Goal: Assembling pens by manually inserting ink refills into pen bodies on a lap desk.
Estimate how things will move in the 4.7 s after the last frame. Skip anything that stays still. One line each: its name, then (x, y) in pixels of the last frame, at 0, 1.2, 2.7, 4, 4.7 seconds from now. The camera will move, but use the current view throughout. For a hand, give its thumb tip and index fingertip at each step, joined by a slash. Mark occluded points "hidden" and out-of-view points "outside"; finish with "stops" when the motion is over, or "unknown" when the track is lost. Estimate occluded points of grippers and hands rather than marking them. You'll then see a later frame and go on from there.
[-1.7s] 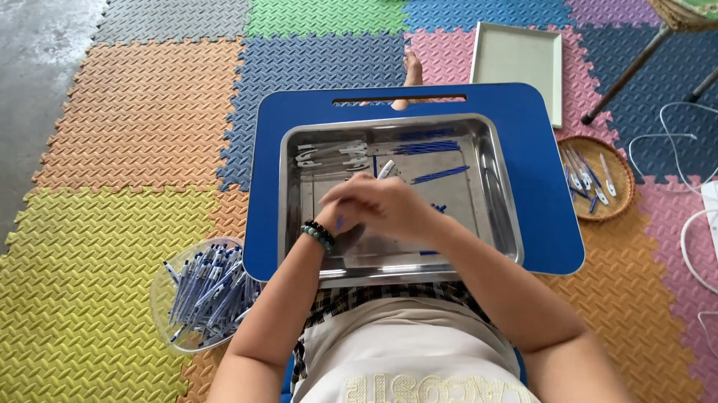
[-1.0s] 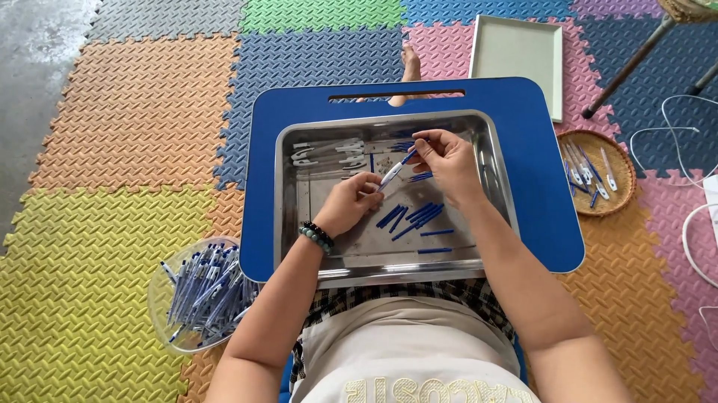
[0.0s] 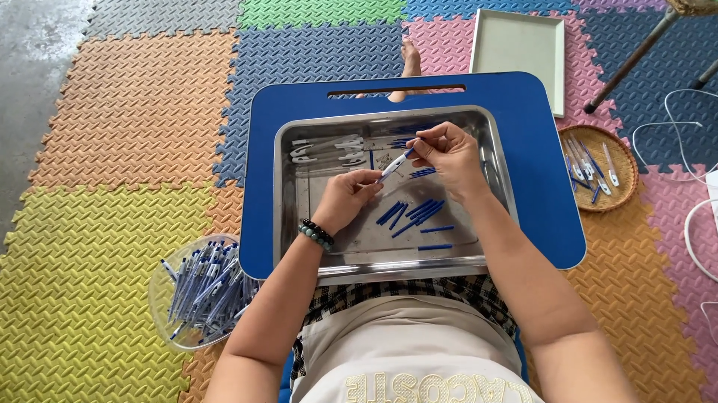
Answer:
left hand: (376, 188)/(382, 174) (374, 183)/(380, 172) (337, 181)/(340, 166) (385, 193)/(388, 162) (387, 197)/(389, 167)
right hand: (416, 141)/(420, 135) (409, 150)/(407, 152) (406, 207)/(405, 204) (399, 153)/(408, 147) (394, 165)/(399, 162)

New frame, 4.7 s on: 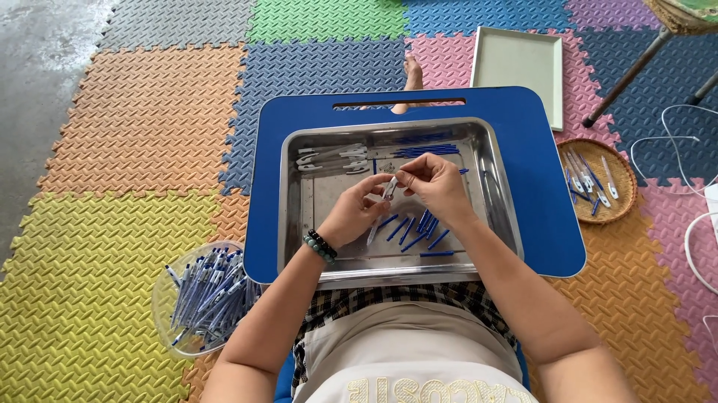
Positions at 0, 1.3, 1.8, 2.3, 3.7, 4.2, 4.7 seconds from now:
clear pen body with white clip: (381, 207) (369, 190) (359, 186) (364, 194) (362, 186) (370, 195) (372, 196)
thin blue ink refill: hidden hidden (427, 159) (410, 155) hidden hidden hidden
short blue pen plunger: (388, 221) (388, 221) (388, 221) (388, 221) hidden (404, 144) (402, 156)
left hand: (388, 204)/(391, 175) (374, 191)/(373, 173) (362, 184)/(363, 170) (369, 188)/(372, 168) (364, 183)/(365, 163) (373, 187)/(376, 168) (378, 192)/(381, 175)
right hand: (396, 173)/(401, 171) (438, 158)/(438, 155) (442, 157)/(444, 155) (430, 130)/(431, 125) (384, 225)/(388, 219) (404, 148)/(394, 126) (404, 148)/(405, 133)

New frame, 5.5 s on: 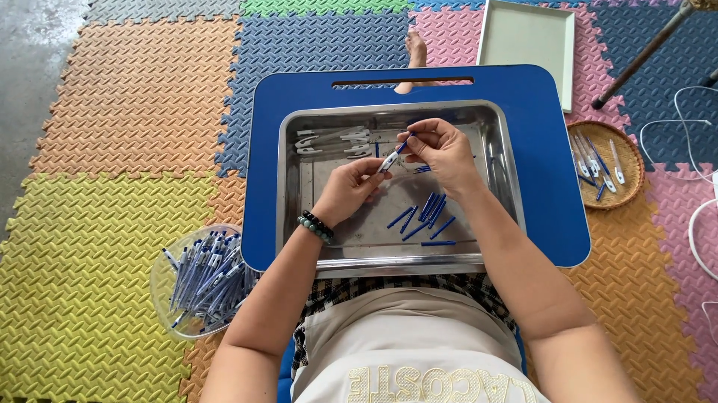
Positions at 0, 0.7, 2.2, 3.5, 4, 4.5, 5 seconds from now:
clear pen body with white clip: (380, 172) (380, 166) (380, 159) (378, 158) (201, 240) hidden hidden
left hand: (381, 177)/(386, 162) (376, 173)/(384, 156) (370, 168)/(377, 160) (368, 168)/(375, 157) (205, 252)/(202, 255) (247, 156)/(245, 141) (340, 167)/(332, 155)
right hand: (408, 138)/(410, 126) (402, 148)/(400, 140) (405, 135)/(406, 149) (405, 128)/(402, 141) (402, 157)/(406, 155) (411, 165)/(413, 165) (421, 159)/(416, 158)

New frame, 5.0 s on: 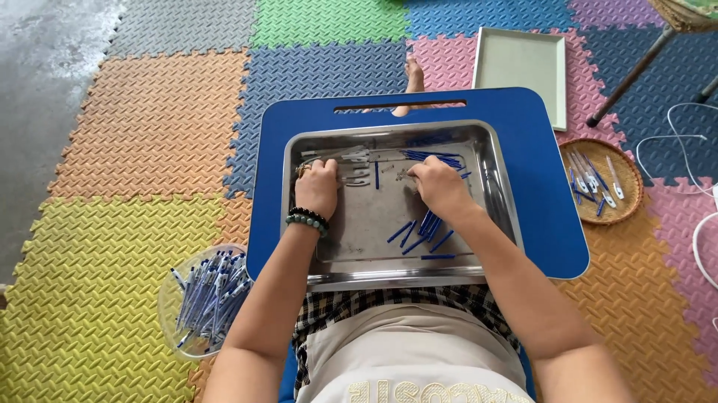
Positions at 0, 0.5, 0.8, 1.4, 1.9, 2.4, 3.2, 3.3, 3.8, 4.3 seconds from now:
clear pen body with white clip: hidden (371, 168) (378, 173) (375, 186) (358, 160) (363, 160) (393, 181) stops
left hand: (339, 185)/(331, 174) (364, 181)/(362, 174) (370, 178)/(371, 163) (372, 162)/(363, 141) (335, 150)/(325, 151) (340, 151)/(332, 156) (385, 198)/(392, 183) stops
right hand: (417, 177)/(412, 176) (417, 177)/(410, 168) (416, 174)/(412, 165) (411, 162)/(415, 155) (409, 160)/(414, 154) (405, 161)/(408, 154) (413, 155)/(411, 151) stops

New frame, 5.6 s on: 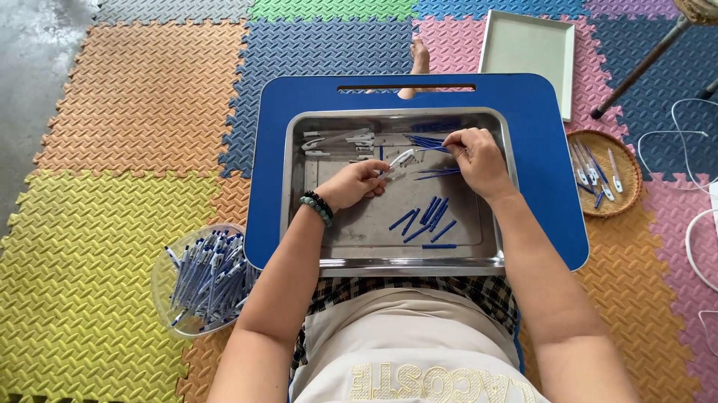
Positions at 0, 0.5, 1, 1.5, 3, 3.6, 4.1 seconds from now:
short blue pen plunger: (401, 219) (401, 219) (406, 208) (411, 196) (418, 151) (424, 163) (427, 147)
left hand: (376, 180)/(391, 167) (380, 185)/(398, 175) (376, 180)/(386, 164) (384, 181)/(391, 167) (387, 191)/(399, 163) (383, 191)/(397, 171) (391, 189)/(401, 170)
right hand: (445, 146)/(445, 145) (436, 152)/(436, 149) (408, 227)/(406, 214) (417, 202)/(414, 190) (414, 155)/(415, 152) (415, 169)/(413, 163) (428, 143)/(433, 129)

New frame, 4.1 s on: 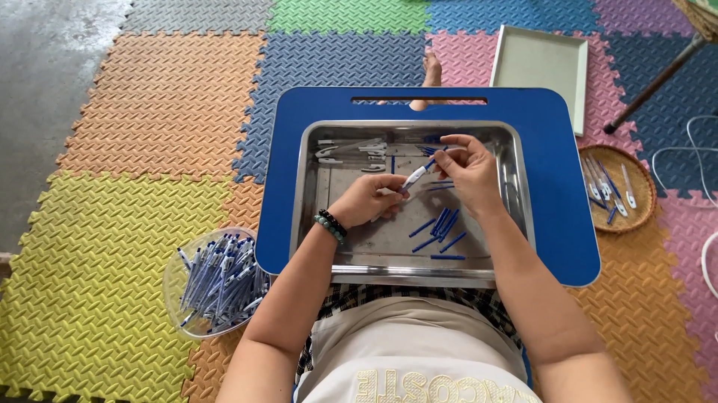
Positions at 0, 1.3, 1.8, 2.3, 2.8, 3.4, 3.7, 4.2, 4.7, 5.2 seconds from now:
clear pen body with white clip: (404, 187) (400, 189) (400, 188) (396, 185) (212, 243) hidden hidden hidden hidden hidden
clear pen body with white clip: hidden hidden hidden hidden hidden hidden hidden (404, 166) (392, 193) (392, 195)
left hand: (399, 198)/(408, 180) (395, 199)/(404, 184) (396, 199)/(404, 183) (392, 194)/(399, 177) (211, 251)/(212, 246) (325, 161)/(333, 147) (329, 161)/(329, 160) (385, 142)/(383, 136) (405, 179)/(397, 171) (404, 181)/(403, 171)
right hand: (436, 153)/(442, 140) (424, 162)/(422, 166) (423, 160)/(423, 170) (430, 154)/(423, 153) (442, 167)/(440, 170) (439, 172)/(444, 171) (438, 173)/(442, 173) (438, 169)/(441, 166) (419, 153)/(423, 147) (414, 163)/(416, 163)

